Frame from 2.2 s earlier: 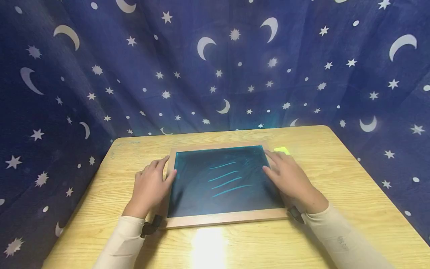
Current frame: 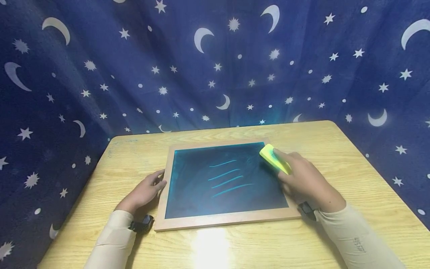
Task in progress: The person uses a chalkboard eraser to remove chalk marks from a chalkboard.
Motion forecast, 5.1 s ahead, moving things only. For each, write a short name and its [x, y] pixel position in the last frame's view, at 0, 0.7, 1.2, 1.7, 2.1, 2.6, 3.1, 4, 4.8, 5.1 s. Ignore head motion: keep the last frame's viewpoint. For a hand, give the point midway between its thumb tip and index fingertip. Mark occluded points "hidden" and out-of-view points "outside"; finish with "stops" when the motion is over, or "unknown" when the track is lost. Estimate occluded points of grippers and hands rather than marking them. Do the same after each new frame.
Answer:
yellow chalkboard eraser: [275, 160] [269, 177] [270, 180] [264, 181] [254, 187] [240, 200] [239, 202] [260, 185] [264, 182] [260, 182]
right hand: [280, 160] [275, 181] [276, 183] [268, 186] [258, 192] [245, 205] [241, 208] [263, 188] [267, 185] [263, 186]

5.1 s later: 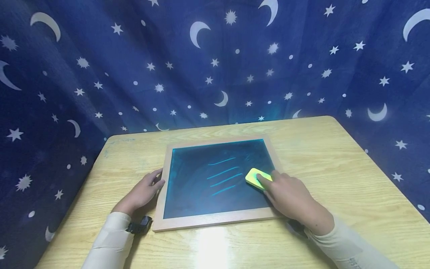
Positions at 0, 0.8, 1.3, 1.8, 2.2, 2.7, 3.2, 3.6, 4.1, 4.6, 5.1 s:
yellow chalkboard eraser: [260, 180] [238, 191] [230, 201] [229, 202] [236, 194] [259, 178] [261, 178] [249, 181] [225, 192] [214, 200] [227, 193]
right hand: [263, 184] [240, 197] [233, 207] [233, 209] [241, 201] [264, 185] [265, 183] [252, 189] [228, 201] [217, 208] [230, 200]

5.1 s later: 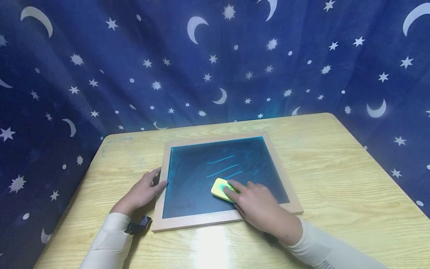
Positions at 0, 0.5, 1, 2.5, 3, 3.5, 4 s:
yellow chalkboard eraser: [227, 191] [248, 179] [258, 171] [238, 184] [231, 192] [233, 188] [248, 173]
right hand: [230, 199] [252, 186] [262, 177] [241, 191] [233, 200] [236, 194] [251, 179]

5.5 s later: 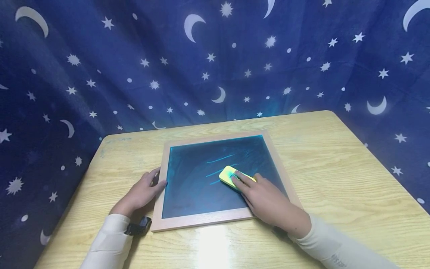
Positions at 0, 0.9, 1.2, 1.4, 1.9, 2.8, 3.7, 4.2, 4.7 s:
yellow chalkboard eraser: [234, 179] [219, 197] [217, 197] [217, 194] [237, 178] [256, 164] [234, 174] [222, 187] [223, 187]
right hand: [239, 187] [223, 207] [222, 206] [222, 202] [243, 184] [260, 168] [239, 180] [229, 195] [229, 193]

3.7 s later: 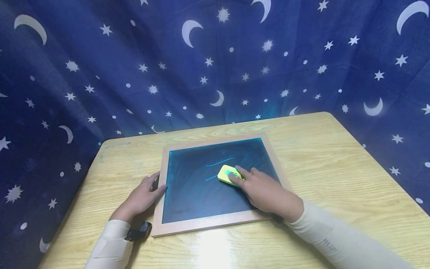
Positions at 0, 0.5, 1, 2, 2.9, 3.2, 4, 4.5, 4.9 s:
yellow chalkboard eraser: [233, 176] [221, 190] [222, 190] [239, 168] [217, 183] [206, 194] [206, 194] [221, 178] [237, 170]
right hand: [238, 183] [229, 198] [228, 196] [243, 174] [221, 189] [210, 202] [211, 202] [225, 184] [241, 175]

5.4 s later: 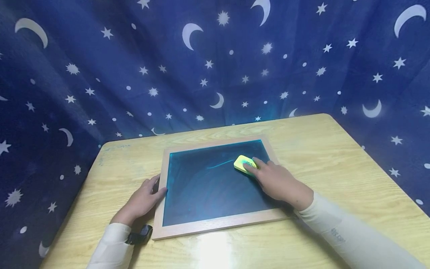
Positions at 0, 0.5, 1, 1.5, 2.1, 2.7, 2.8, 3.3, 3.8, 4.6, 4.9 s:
yellow chalkboard eraser: [248, 167] [245, 162] [234, 167] [221, 180] [223, 177] [239, 162] [242, 161] [243, 160] [231, 165] [205, 188] [205, 187]
right hand: [254, 171] [251, 166] [238, 172] [227, 186] [228, 182] [245, 167] [247, 166] [248, 166] [235, 170] [208, 193] [208, 192]

